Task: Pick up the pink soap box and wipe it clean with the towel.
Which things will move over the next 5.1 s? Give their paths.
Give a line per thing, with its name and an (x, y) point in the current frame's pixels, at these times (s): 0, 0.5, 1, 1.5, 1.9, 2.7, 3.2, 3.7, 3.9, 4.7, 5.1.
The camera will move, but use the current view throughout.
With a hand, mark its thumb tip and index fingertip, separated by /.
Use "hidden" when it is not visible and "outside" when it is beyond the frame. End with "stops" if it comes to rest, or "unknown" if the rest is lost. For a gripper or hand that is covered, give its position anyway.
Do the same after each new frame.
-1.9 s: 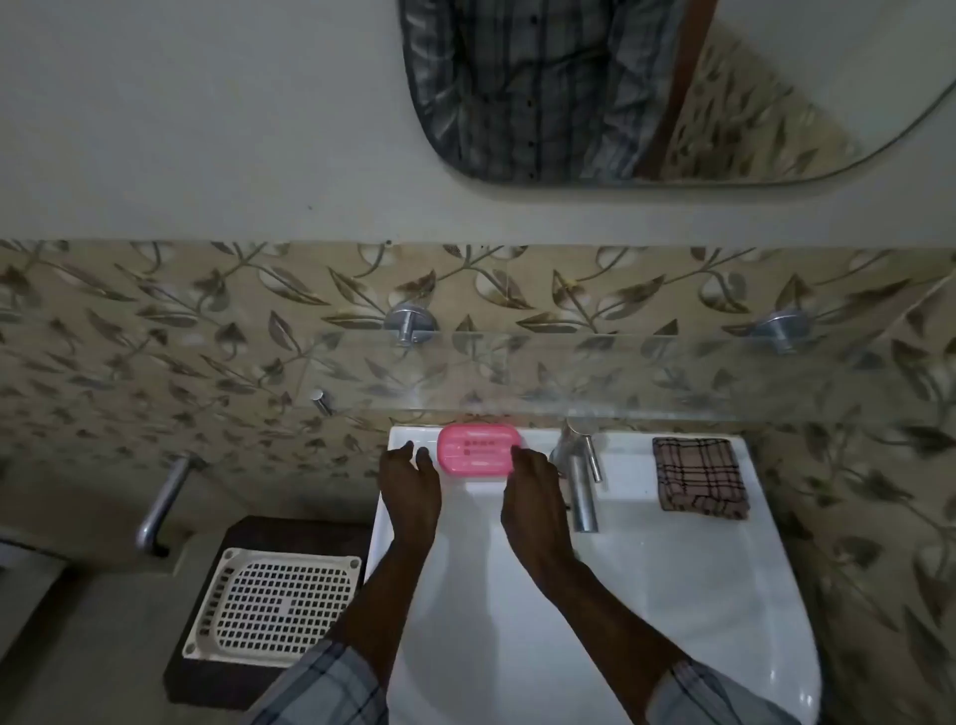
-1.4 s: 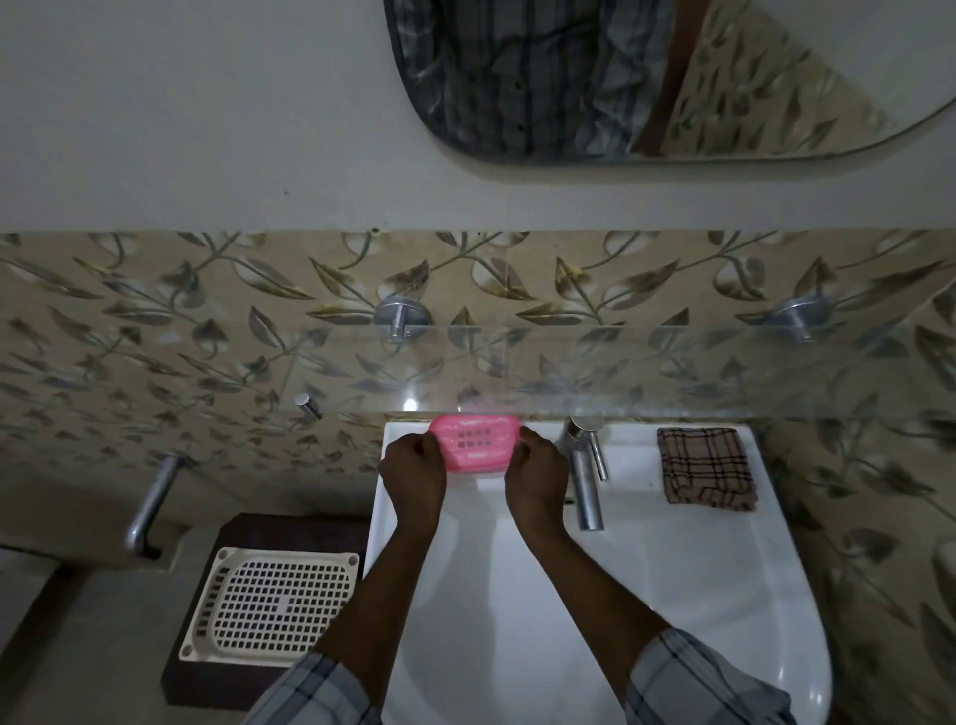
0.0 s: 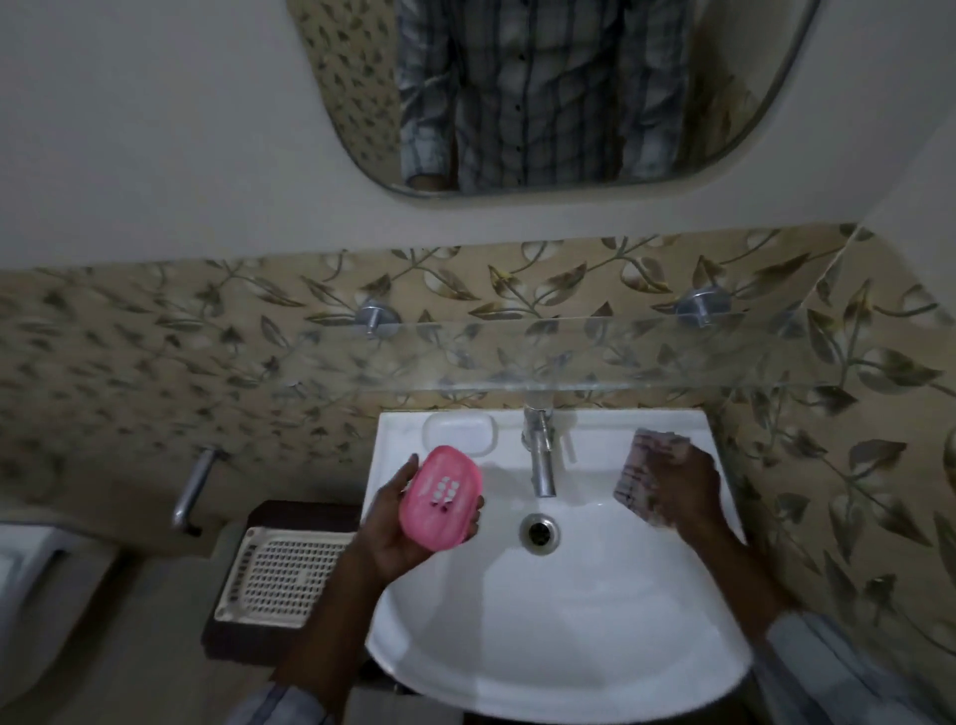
pink soap box: (442, 498) (480, 516) (473, 497) (479, 463) (475, 463) (462, 472) (473, 474) (482, 486) (480, 486) (484, 480) (480, 478)
checked towel: (650, 475) (504, 464) (485, 468) (501, 445) (497, 490) (511, 474) (495, 489) (490, 476) (489, 467) (492, 475) (526, 477)
left hand: (430, 461)/(477, 491) (483, 463)/(514, 486) (478, 447)/(511, 459) (466, 424)/(500, 436) (457, 421)/(491, 441) (474, 435)/(506, 460) (487, 436)/(519, 462) (496, 440)/(527, 463) (485, 435)/(519, 454) stops
right hand: (638, 458)/(635, 447) (496, 483)/(480, 471) (496, 472)/(475, 451) (489, 445)/(488, 448) (489, 501)/(479, 484) (513, 481)/(491, 483) (499, 483)/(485, 477) (496, 474)/(474, 463) (490, 468)/(476, 450) (509, 482)/(484, 458) (507, 493)/(498, 478)

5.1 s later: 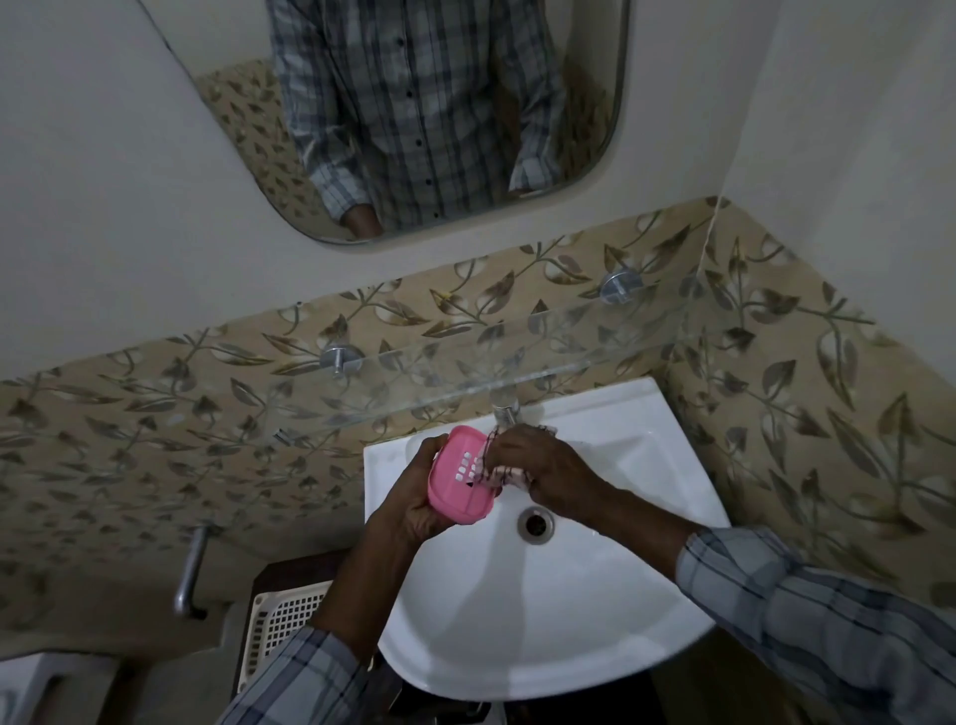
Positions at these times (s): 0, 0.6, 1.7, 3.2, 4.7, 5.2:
pink soap box: (463, 475) (466, 471) (458, 488) (435, 506) (445, 469) (446, 486)
checked towel: (503, 465) (522, 427) (469, 485) (447, 507) (468, 494) (476, 516)
left hand: (460, 439)/(495, 453) (450, 436)/(489, 453) (457, 449)/(495, 457) (453, 454)/(479, 469) (421, 436)/(452, 443) (421, 451)/(456, 463)
right hand: (489, 483)/(479, 472) (541, 434)/(517, 401) (481, 527)/(472, 476) (448, 488)/(427, 473) (479, 495)/(471, 497) (486, 523)/(477, 515)

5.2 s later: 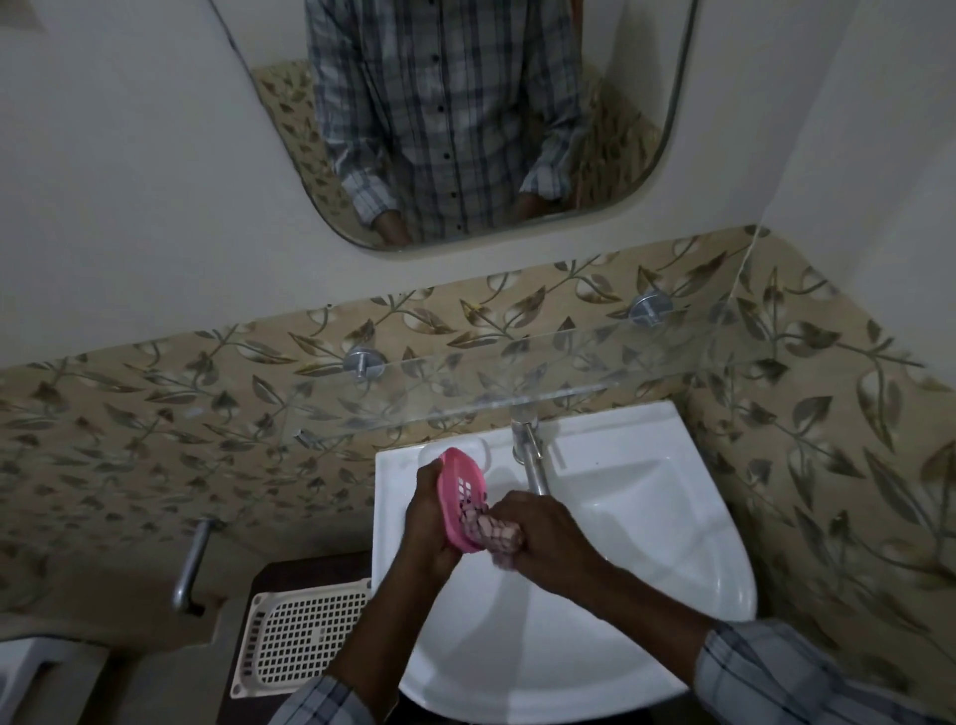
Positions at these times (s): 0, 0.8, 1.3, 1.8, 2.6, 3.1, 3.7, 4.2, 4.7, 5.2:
pink soap box: (463, 499) (462, 494) (453, 499) (452, 493) (465, 476) (445, 495) (460, 519) (467, 511) (447, 502) (460, 515)
checked towel: (494, 532) (511, 486) (482, 527) (464, 517) (511, 509) (530, 450) (475, 499) (504, 466) (507, 449) (502, 514)
left hand: (440, 462)/(473, 475) (458, 488)/(414, 453) (417, 467)/(470, 486) (418, 463)/(465, 473) (485, 458)/(467, 457) (428, 462)/(483, 485) (459, 478)/(491, 488) (444, 485)/(479, 488) (431, 463)/(484, 488) (461, 475)/(498, 500)
right hand: (504, 541)/(495, 532) (477, 482)/(489, 470) (480, 525)/(476, 511) (476, 528)/(460, 512) (481, 500)/(494, 504) (524, 465)/(511, 441) (473, 506)/(460, 492) (496, 459)/(503, 452) (519, 461)/(497, 440) (515, 517)/(494, 496)

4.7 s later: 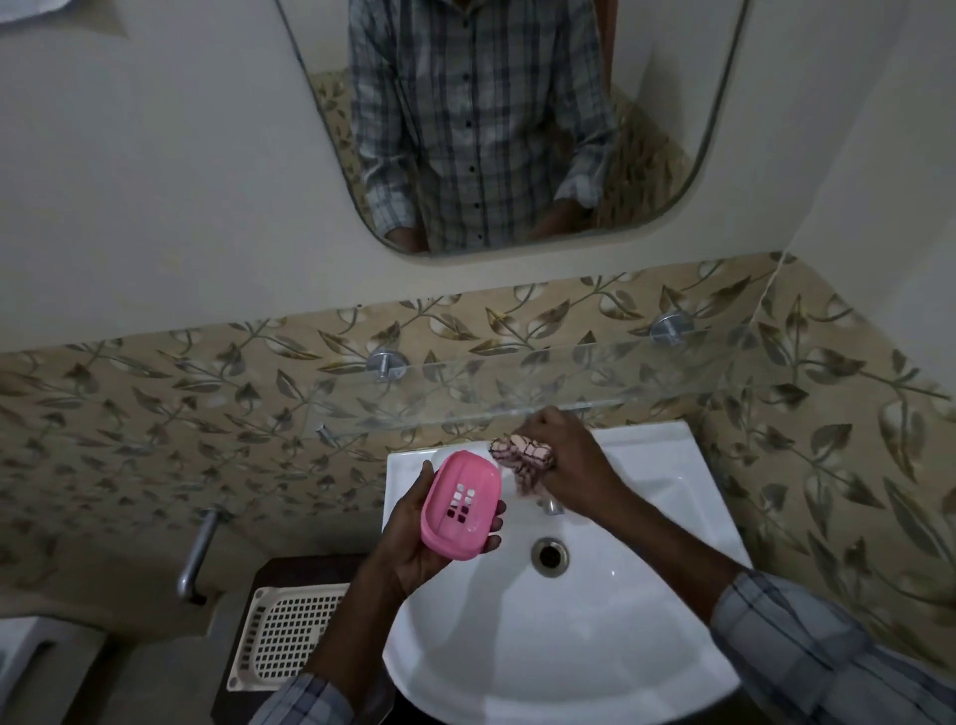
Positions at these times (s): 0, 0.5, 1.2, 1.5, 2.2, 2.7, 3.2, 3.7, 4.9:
pink soap box: (462, 505) (474, 519) (484, 500) (491, 492) (479, 529) (480, 506) (471, 512) (471, 519) (471, 494)
checked towel: (524, 456) (515, 521) (512, 538) (498, 511) (498, 531) (494, 524) (504, 535) (505, 547) (478, 510)
left hand: (449, 465)/(498, 494) (477, 479)/(512, 507) (475, 464)/(504, 478) (474, 459)/(507, 472) (489, 486)/(517, 506) (470, 471)/(504, 490) (457, 473)/(495, 491) (449, 487)/(494, 495) (456, 461)/(496, 481)
right hand: (535, 469)/(515, 447) (528, 525)/(509, 503) (495, 505)/(496, 503) (503, 524)/(488, 481) (498, 540)/(490, 530) (485, 527)/(474, 521) (494, 505)/(488, 506) (485, 488)/(516, 471) (487, 527)/(476, 506)

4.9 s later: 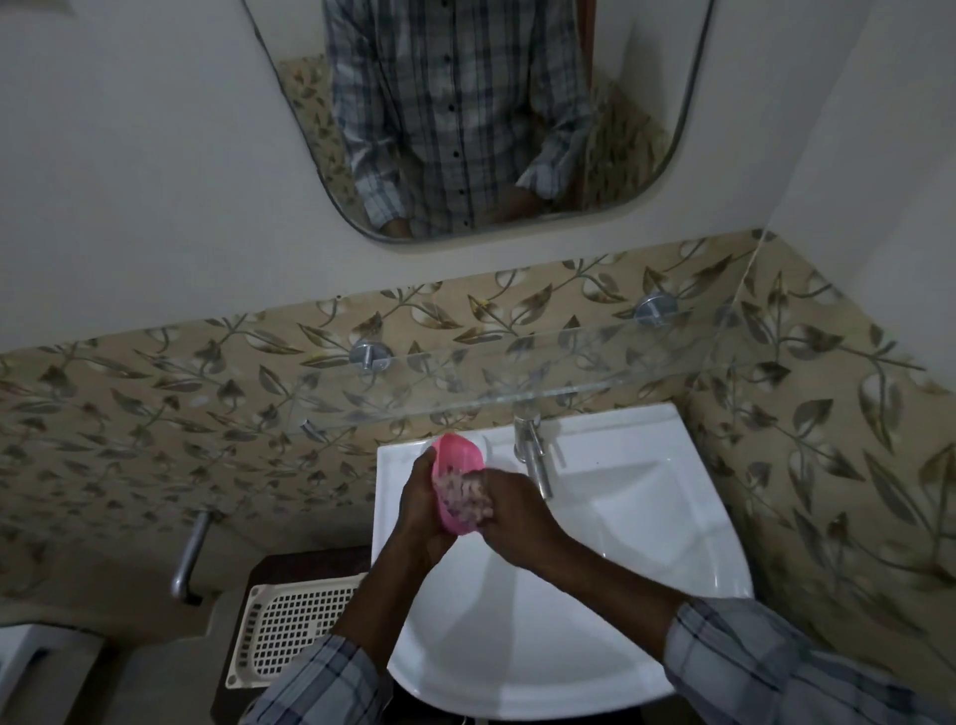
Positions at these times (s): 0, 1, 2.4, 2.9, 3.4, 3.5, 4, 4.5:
pink soap box: (459, 483) (482, 480) (470, 526) (458, 484) (468, 480) (471, 480) (477, 507) (467, 495)
checked towel: (466, 498) (519, 467) (506, 516) (497, 503) (484, 502) (474, 497) (496, 517) (475, 511)
left hand: (442, 450)/(483, 468) (493, 453)/(481, 469) (466, 491)/(491, 503) (475, 487)/(466, 456) (448, 443)/(504, 467) (458, 452)/(502, 470) (476, 476)/(511, 492) (466, 469)/(491, 475)
right hand: (475, 515)/(464, 494) (479, 475)/(487, 473) (522, 515)/(498, 521) (457, 491)/(458, 484) (494, 509)/(478, 477) (485, 509)/(471, 480) (512, 522)/(491, 506) (495, 529)/(476, 489)

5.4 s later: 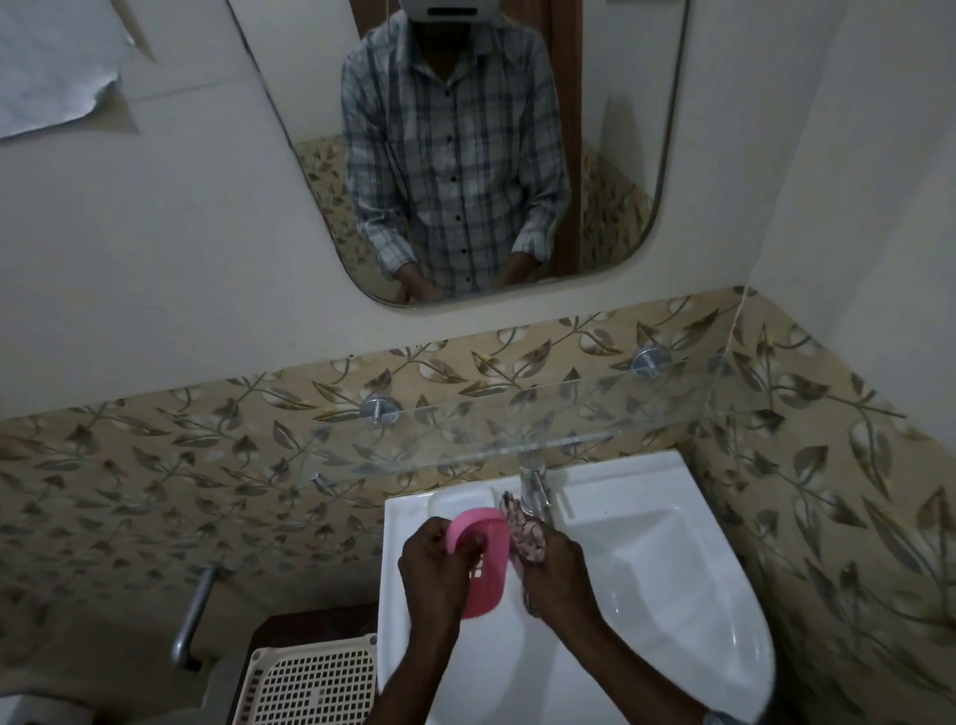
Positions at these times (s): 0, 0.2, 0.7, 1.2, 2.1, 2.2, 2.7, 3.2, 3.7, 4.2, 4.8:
pink soap box: (480, 561) (478, 546) (474, 535) (497, 526) (467, 560) (468, 551) (459, 530) (464, 531) (459, 553) (479, 551) (479, 560)
checked towel: (526, 535) (496, 510) (506, 512) (464, 529) (458, 521) (475, 515) (504, 535) (503, 557) (477, 583) (487, 538) (481, 525)
left hand: (479, 541)/(478, 540) (474, 516)/(476, 516) (474, 518)/(466, 525) (472, 525)/(477, 537) (471, 528)/(477, 533) (467, 527)/(477, 529) (457, 514)/(447, 505) (450, 516)/(452, 510) (437, 522)/(487, 541) (457, 520)/(499, 530) (479, 528)/(507, 527)
right hand: (525, 550)/(510, 516) (503, 532)/(497, 482) (490, 526)/(498, 484) (476, 530)/(460, 499) (466, 527)/(458, 488) (476, 514)/(467, 487) (494, 521)/(496, 511) (501, 526)/(508, 515) (496, 600)/(470, 553) (497, 547)/(480, 516) (488, 534)/(474, 512)

